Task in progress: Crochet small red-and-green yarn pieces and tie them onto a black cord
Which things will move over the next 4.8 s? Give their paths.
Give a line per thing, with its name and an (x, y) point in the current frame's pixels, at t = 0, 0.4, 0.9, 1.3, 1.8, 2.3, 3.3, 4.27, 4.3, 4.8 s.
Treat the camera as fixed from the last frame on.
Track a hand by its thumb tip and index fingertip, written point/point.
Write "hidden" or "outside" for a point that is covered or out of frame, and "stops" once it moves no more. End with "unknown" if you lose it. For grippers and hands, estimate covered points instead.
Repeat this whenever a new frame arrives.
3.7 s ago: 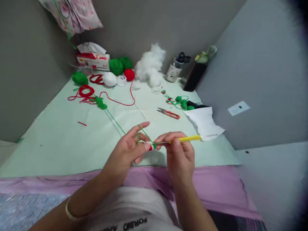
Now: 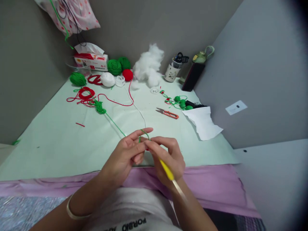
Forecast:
yellow-handled crochet hook: (167, 169) (180, 144) (181, 157) (188, 145) (191, 144) (183, 140) (181, 154) (167, 169) (161, 171) (175, 157)
small red, white and green crochet piece: (146, 145) (151, 143) (143, 143) (147, 141) (146, 140) (146, 142) (147, 142) (143, 143) (143, 143) (145, 139)
loose green yarn tangle: (99, 107) (101, 108) (101, 108) (102, 111) (104, 113) (104, 113) (108, 120) (108, 119) (108, 119) (110, 122)
right hand: (155, 149)/(148, 144) (163, 139)/(157, 138) (161, 149)/(153, 146) (169, 141)/(161, 141) (170, 140)/(163, 139) (170, 139)/(161, 141) (162, 146)/(156, 142) (154, 150)/(148, 145) (153, 150)/(146, 145) (156, 146)/(150, 140)

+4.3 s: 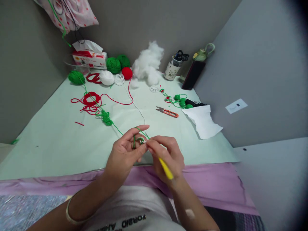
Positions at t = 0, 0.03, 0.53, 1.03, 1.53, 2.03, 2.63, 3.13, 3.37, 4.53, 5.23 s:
yellow-handled crochet hook: (166, 168) (160, 170) (174, 156) (179, 140) (166, 167) (181, 145) (175, 142) (170, 149) (165, 147) (138, 157) (136, 157)
small red, white and green crochet piece: (142, 142) (142, 142) (143, 138) (149, 142) (143, 142) (149, 143) (146, 139) (142, 145) (138, 141) (142, 134) (143, 138)
loose green yarn tangle: (106, 118) (106, 118) (108, 121) (109, 123) (109, 123) (114, 127) (113, 128) (110, 127) stops
left hand: (151, 142)/(149, 128) (151, 142)/(149, 127) (151, 139)/(150, 126) (152, 141)/(153, 132) (149, 141)/(147, 126) (152, 142)/(151, 127) (150, 137)/(150, 134) (144, 139)/(144, 141) (143, 136)/(141, 138) (140, 132)/(140, 127) (143, 136)/(142, 129)
right hand: (153, 149)/(146, 144) (151, 149)/(145, 144) (154, 145)/(148, 139) (163, 137)/(156, 138) (153, 151)/(145, 145) (159, 141)/(152, 138) (158, 138)/(151, 137) (149, 145)/(144, 139) (144, 144)/(140, 139) (145, 151)/(137, 140) (147, 135)/(148, 129)

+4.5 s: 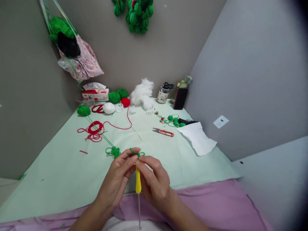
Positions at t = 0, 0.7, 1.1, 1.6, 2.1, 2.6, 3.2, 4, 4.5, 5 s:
yellow-handled crochet hook: (138, 180) (137, 180) (133, 179) (129, 180) (127, 181) (125, 180) (124, 176) (125, 177) (129, 178) (149, 179)
small red, white and green crochet piece: (140, 157) (142, 161) (143, 159) (145, 159) (142, 161) (137, 157) (133, 152) (135, 153) (135, 152) (143, 159)
orange thread snips: (164, 132) (164, 132) (164, 132) (164, 132) (164, 132) (162, 131) (150, 153) (150, 149) (162, 134) (162, 134)
left hand: (138, 155)/(138, 150) (142, 158)/(141, 152) (142, 157)/(140, 148) (143, 156)/(143, 151) (143, 159)/(142, 153) (138, 157)/(137, 154) (135, 151)/(131, 151) (135, 152)/(131, 152) (133, 153)/(130, 150) (142, 159)/(142, 153)
right hand: (144, 173)/(136, 162) (144, 157)/(146, 151) (150, 149)/(142, 151) (149, 151)/(146, 146) (149, 153)/(147, 147) (168, 134)/(165, 134) (151, 155)/(146, 155) (152, 151)/(149, 150) (133, 183)/(123, 183) (145, 172)/(137, 168)

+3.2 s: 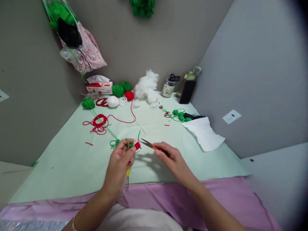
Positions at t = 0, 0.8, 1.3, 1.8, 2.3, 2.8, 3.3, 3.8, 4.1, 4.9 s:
yellow-handled crochet hook: (128, 168) (128, 169) (132, 170) (153, 173) (174, 146) (178, 142) (171, 148) (162, 156) (180, 155) (236, 140)
small red, white and green crochet piece: (137, 146) (138, 147) (138, 146) (147, 153) (169, 152) (176, 148) (166, 154) (151, 159) (170, 158) (239, 144)
orange thread snips: (154, 147) (154, 143) (166, 128) stops
loose green yarn tangle: (116, 144) (116, 144) (116, 144) (120, 149) (118, 145) (112, 138) (111, 141) (111, 141) (111, 141) (77, 133)
white yarn strand: (143, 132) (143, 131) (143, 132) (142, 132) (145, 141) (147, 149) (127, 123) stops
left hand: (138, 145)/(135, 144) (139, 145)/(135, 145) (137, 147)/(133, 144) (146, 153)/(146, 147) (144, 156)/(141, 150) (135, 151)/(141, 146) (148, 170)/(151, 174) (156, 158)/(148, 153) (134, 149)/(135, 144) (74, 126)/(76, 125)
right hand: (155, 149)/(150, 148) (156, 145)/(152, 144) (137, 176)/(127, 175) (149, 165)/(141, 161) (173, 145)/(172, 144) (177, 140)/(175, 139) (171, 145)/(168, 143) (156, 157)/(151, 153) (169, 151)/(170, 149) (238, 136)/(241, 141)

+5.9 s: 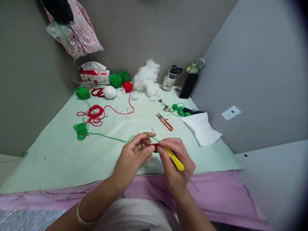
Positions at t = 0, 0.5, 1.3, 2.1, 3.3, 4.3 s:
yellow-handled crochet hook: (173, 158) (168, 148) (179, 148) (180, 151) (187, 157) (187, 156)
small red, white and green crochet piece: (155, 148) (152, 146) (153, 148) (155, 151) (149, 151) (147, 147)
left hand: (155, 146)/(155, 137) (152, 143)/(153, 134) (152, 147)/(147, 128) (155, 151)/(146, 127) (153, 149)/(149, 130) (150, 144)/(153, 136)
right hand: (159, 147)/(159, 142) (157, 145)/(156, 140) (164, 144)/(160, 143) (165, 147)/(159, 149) (172, 154)/(164, 152) (169, 150)/(162, 146)

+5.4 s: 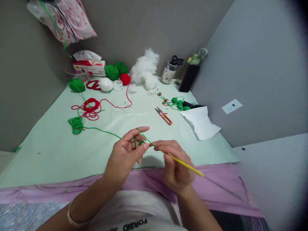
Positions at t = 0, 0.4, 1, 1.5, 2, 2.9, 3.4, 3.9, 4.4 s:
yellow-handled crochet hook: (185, 165) (189, 148) (170, 173) (179, 146) (177, 146) (160, 174) (180, 142) (188, 154) (186, 159)
small red, white and green crochet piece: (145, 144) (147, 145) (145, 146) (150, 146) (152, 145) (146, 145) (151, 146) (144, 145) (144, 143)
left hand: (151, 142)/(148, 127) (150, 142)/(150, 130) (153, 146)/(149, 131) (152, 143)/(151, 129) (151, 142)/(152, 133) (150, 143)/(150, 129) (152, 143)/(152, 130) (150, 143)/(148, 130) (149, 144)/(144, 128)
right hand: (165, 155)/(156, 149) (174, 144)/(164, 142) (155, 154)/(148, 146) (163, 143)/(156, 141) (164, 143)/(157, 143) (152, 153)/(143, 149) (168, 140)/(158, 140) (170, 148)/(160, 146) (167, 152)/(158, 149)

